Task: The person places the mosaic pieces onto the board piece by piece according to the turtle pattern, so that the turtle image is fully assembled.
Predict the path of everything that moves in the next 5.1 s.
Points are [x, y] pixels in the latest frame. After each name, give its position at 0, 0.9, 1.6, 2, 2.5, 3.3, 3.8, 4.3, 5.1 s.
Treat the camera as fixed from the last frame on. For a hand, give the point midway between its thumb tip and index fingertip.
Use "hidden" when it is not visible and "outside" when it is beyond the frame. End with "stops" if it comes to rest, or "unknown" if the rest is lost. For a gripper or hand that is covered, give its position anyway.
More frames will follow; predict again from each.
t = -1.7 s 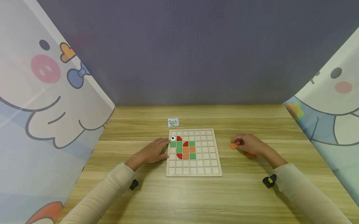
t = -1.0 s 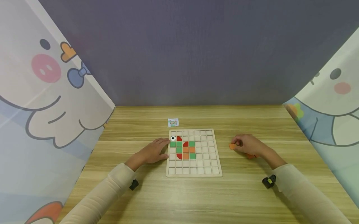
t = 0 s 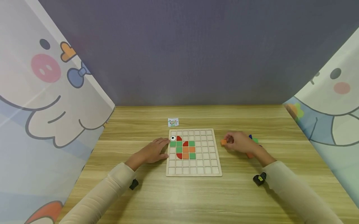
orange square tile: [224, 142] [207, 141] [200, 143] stops
right hand: [226, 145] [208, 144] [201, 146] [199, 146] [204, 142] [228, 140] [244, 139] [257, 139] [258, 142]

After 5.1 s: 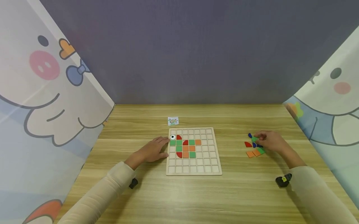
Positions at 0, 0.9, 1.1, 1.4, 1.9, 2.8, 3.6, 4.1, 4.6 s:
green square tile: [255, 139] [251, 136] [247, 135] [240, 136] [225, 138] [202, 146] [199, 148] stops
right hand: [258, 141] [254, 139] [251, 138] [244, 139] [227, 142] [204, 150] [200, 152] [202, 150] [216, 145]

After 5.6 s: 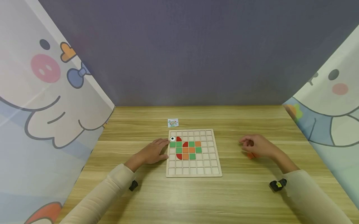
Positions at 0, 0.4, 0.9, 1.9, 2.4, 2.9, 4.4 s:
orange square tile: [250, 156] [250, 156] [250, 156] [249, 155] [250, 153] [239, 150] [206, 153]
right hand: [244, 148] [251, 152] [254, 156] [254, 159] [254, 157] [244, 154] [208, 157]

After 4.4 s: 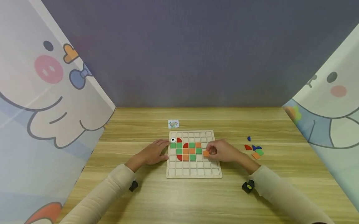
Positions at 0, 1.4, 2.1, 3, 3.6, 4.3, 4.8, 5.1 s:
orange square tile: [206, 154] [199, 157] stops
red quarter-circle tile: [248, 147] [248, 147] [248, 147] [247, 146] [247, 145] [245, 146] [237, 144] [229, 144]
right hand: [208, 158] [202, 160] [216, 152] [245, 148] [248, 150] [248, 147] [238, 145] [230, 145]

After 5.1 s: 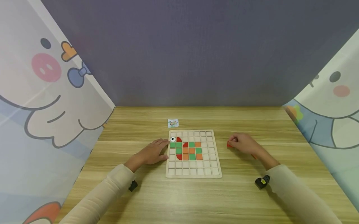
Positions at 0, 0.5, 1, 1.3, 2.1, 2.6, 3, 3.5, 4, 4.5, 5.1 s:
red quarter-circle tile: [229, 144] [218, 144] [209, 144] [206, 144] stops
right hand: [231, 145] [218, 145] [209, 144] [205, 144] [205, 145] [204, 146] [203, 146] [205, 147] [215, 143] [234, 143] [253, 149]

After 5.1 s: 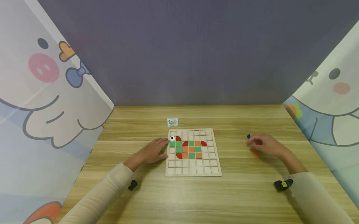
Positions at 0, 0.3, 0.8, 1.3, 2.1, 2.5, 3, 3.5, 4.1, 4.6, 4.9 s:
orange square tile: [255, 154] [255, 154] [256, 154] [255, 154] [248, 146] [238, 144] [225, 144] [213, 147] [205, 149] stops
right hand: [252, 147] [259, 152] [260, 156] [259, 157] [252, 150] [242, 148] [228, 148] [215, 151] [208, 153] stops

